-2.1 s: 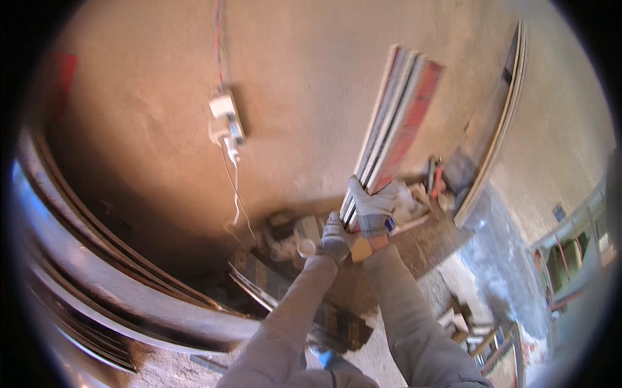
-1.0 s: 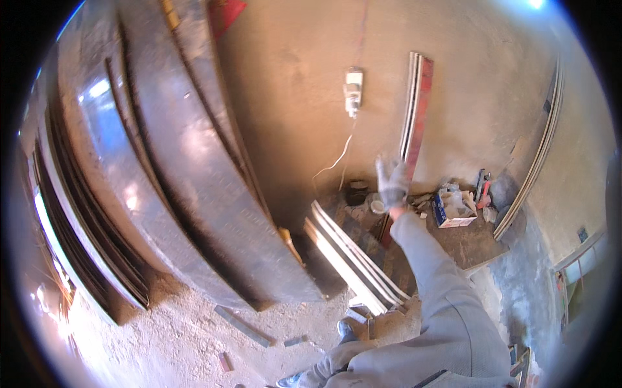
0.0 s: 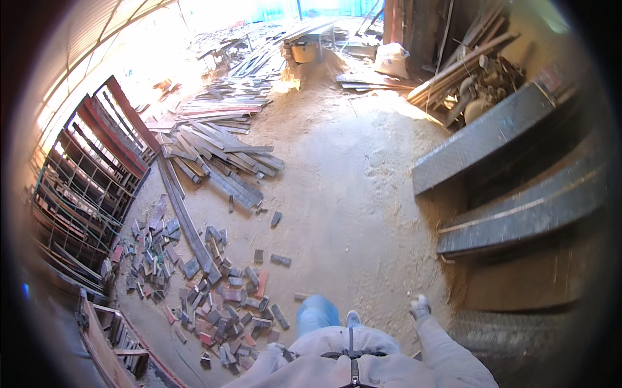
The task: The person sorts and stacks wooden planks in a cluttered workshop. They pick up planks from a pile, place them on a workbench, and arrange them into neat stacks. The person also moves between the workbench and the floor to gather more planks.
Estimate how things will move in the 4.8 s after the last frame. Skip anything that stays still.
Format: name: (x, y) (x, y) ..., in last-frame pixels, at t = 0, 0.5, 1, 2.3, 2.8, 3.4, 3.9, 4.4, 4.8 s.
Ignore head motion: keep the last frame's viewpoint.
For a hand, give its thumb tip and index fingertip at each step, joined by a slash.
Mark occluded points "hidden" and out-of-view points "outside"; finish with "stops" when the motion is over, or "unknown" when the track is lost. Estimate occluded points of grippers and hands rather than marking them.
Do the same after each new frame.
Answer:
left hand: (293, 341)/(291, 342) (279, 214)/(280, 219) (264, 159)/(264, 159) (228, 102)/(230, 103) (195, 90)/(195, 90) (187, 90)/(188, 90) (173, 86)/(173, 86) (189, 63)/(190, 64) (206, 54)/(207, 53)
right hand: (411, 298)/(409, 298) (389, 242)/(388, 242) (342, 133)/(342, 135) (246, 70)/(247, 72) (235, 71)/(237, 71) (200, 70)/(201, 71) (202, 73)/(202, 74) (206, 63)/(208, 63) (215, 48)/(220, 44)

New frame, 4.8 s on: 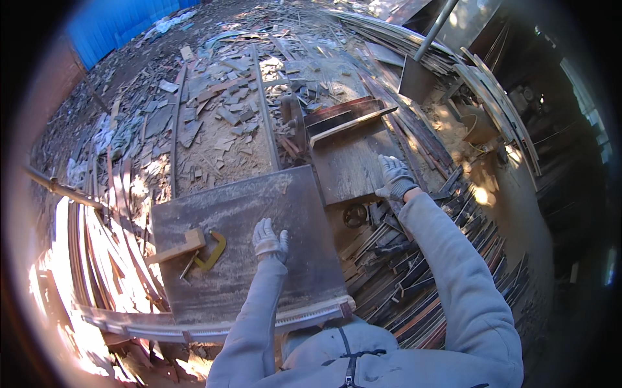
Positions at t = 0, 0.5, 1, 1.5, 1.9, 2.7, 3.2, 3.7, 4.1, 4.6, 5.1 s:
wide purple-brown plank: (352, 125) (352, 125) (345, 137) (263, 235) (273, 230) (309, 289) (340, 274) (362, 279) (361, 281) (345, 279) (357, 273)
wide red plank: hidden hidden (347, 141) (264, 240) (274, 235) (307, 297) (279, 296) (241, 290) stops
short dark plank: hidden hidden hidden hidden (254, 249) (254, 249) (254, 249) (254, 249) (226, 240) (223, 236) (223, 236)
long dark plank: hidden hidden (353, 149) (277, 246) (299, 243) (299, 243) (299, 243) (299, 243) (262, 214) (252, 218) (252, 218)
narrow worn reddish plank: hidden hidden (346, 151) (264, 253) (280, 263) (280, 263) (280, 263) (280, 263) (242, 250) (244, 243) (244, 243)
sliding saw table with ruler fence: (249, 250) (249, 250) (249, 250) (249, 250) (249, 250) (249, 250) (249, 250) (249, 250) (249, 250) (255, 243) (253, 236)
left hand: (284, 235)/(267, 221) (285, 232)/(268, 216) (285, 229)/(265, 212) (224, 247)/(206, 244) (224, 240)/(220, 235) (249, 264)/(260, 273) (215, 281)/(216, 278) (290, 277)/(275, 250) (281, 245)/(266, 218) (321, 313)/(306, 282) (318, 307)/(310, 278)
right hand: (378, 192)/(382, 156) (354, 139)/(343, 105) (362, 150)/(355, 135) (280, 256)/(271, 225) (327, 228)/(325, 216) (367, 304)/(361, 285) (374, 282)/(367, 292) (409, 286)/(403, 261) (407, 290)/(401, 265) (380, 277)/(372, 254) (414, 264)/(415, 247)

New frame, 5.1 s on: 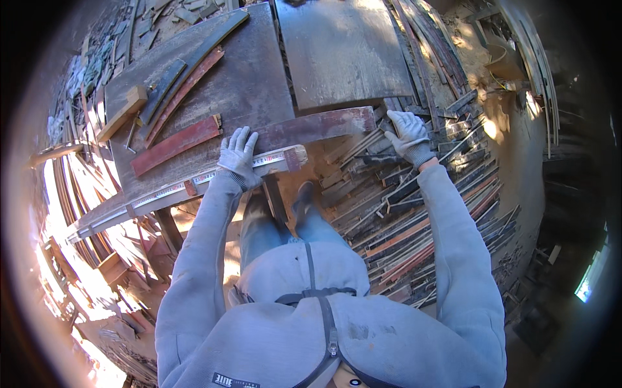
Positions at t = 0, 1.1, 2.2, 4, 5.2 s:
wide purple-brown plank: (309, 128) (295, 121) (280, 137) (383, 295) hidden
wide red plank: (177, 145) (177, 145) (177, 145) hidden (249, 226)
sliding saw table with ruler fence: (202, 97) (204, 96) (200, 101) (215, 175) (215, 175)
left hand: (264, 170)/(254, 132) (262, 158)/(255, 122) (271, 173)/(255, 128) (335, 275)/(338, 259) (210, 222)/(210, 217)
right hand: (387, 133)/(388, 110) (360, 138)/(370, 109) (320, 142)/(314, 117) (390, 299)/(388, 289) (306, 215)/(301, 197)

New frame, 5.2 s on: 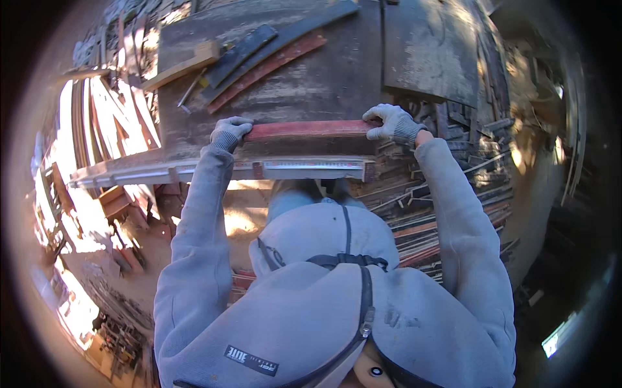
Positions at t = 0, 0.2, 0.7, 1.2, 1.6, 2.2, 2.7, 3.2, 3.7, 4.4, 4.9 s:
wide red plank: (309, 130) (348, 140) (365, 148) (371, 144) (352, 133) (349, 137) (346, 122) (335, 129) (375, 140) (374, 130) (376, 117)
sliding saw table with ruler fence: (272, 82) (272, 82) (272, 82) (276, 73) (278, 70) (276, 67) (276, 61) (277, 62) (275, 69) (276, 66) (276, 59)
left hand: (253, 127)/(254, 122) (288, 130)/(287, 125) (333, 176)/(324, 134) (332, 168)/(328, 129) (325, 167)/(326, 121) (329, 164)/(328, 131) (328, 157)/(329, 128) (324, 163)/(331, 125) (345, 167)/(347, 127) (349, 162)/(353, 130) (349, 153)/(352, 124)
right hand: (372, 137)/(370, 119) (402, 153)/(400, 134) (402, 162)/(406, 134) (413, 154)/(415, 132) (403, 151)/(405, 127) (399, 149)/(399, 129) (397, 138)/(401, 114) (464, 173)/(465, 156) (399, 155)/(405, 130) (404, 143)/(403, 123) (411, 140)/(416, 128)

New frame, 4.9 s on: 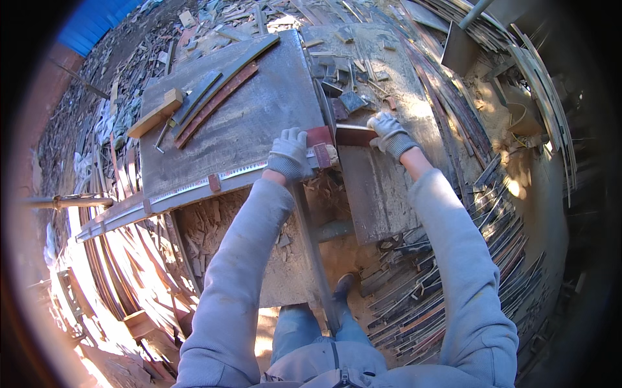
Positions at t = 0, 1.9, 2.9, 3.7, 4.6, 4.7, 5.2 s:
short dark plank: (196, 97) (196, 97) (260, 51) (313, 85) (296, 82) (297, 88) (294, 76)
sliding saw table with ruler fence: (233, 109) (234, 78) (234, 78) (234, 78) (234, 78) (234, 78) (235, 71)
left hand: (311, 168)/(303, 135) (215, 98)/(195, 88) (234, 67)/(234, 65) (282, 71)/(288, 78) (255, 74)/(248, 68) (267, 89)/(254, 70) (278, 100)/(276, 78)
right hand: (375, 141)/(372, 125) (521, 159)/(521, 162) (310, 44)/(319, 34) (345, 83)/(344, 96) (326, 76)/(329, 78) (327, 83)/(330, 85) (333, 91)/(335, 92)

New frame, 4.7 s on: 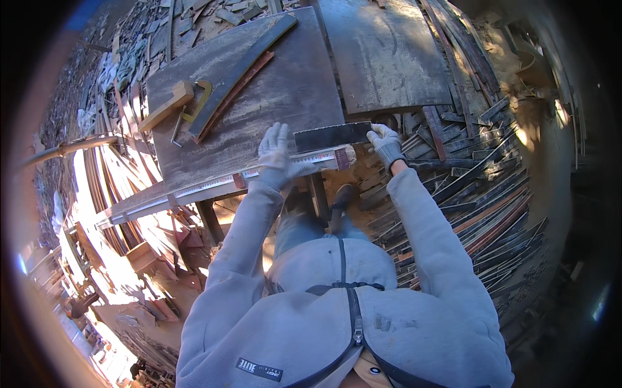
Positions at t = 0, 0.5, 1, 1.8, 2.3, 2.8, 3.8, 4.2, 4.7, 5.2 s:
short dark plank: (332, 136) (333, 137) (335, 112) (351, 142) (409, 67) (418, 45) hidden hidden hidden hidden
long dark plank: (240, 70) (240, 70) (240, 70) (240, 70) (240, 70) (240, 70) (390, 120) (355, 115) (377, 126) (384, 122)
sliding saw table with ruler fence: (248, 99) (248, 98) (241, 85) (254, 95) (256, 137) (243, 80) (243, 80) (243, 80) (243, 80) (256, 91)
left hand: (303, 158)/(282, 124) (316, 167)/(309, 131) (316, 145)/(313, 106) (341, 172)/(336, 139) (361, 230)/(356, 198) (317, 198)/(277, 165) (323, 137)/(331, 102) (273, 123)/(255, 93) (327, 173)/(313, 129) (324, 160)/(315, 121)
right hand: (366, 131)/(368, 125) (373, 143)/(373, 139) (394, 221)/(394, 217) (374, 143)/(380, 126) (421, 61)/(414, 46) (447, 50)/(449, 48) (439, 172)/(461, 130) (427, 143)/(427, 124) (420, 137)/(415, 117) (418, 127)/(415, 106)

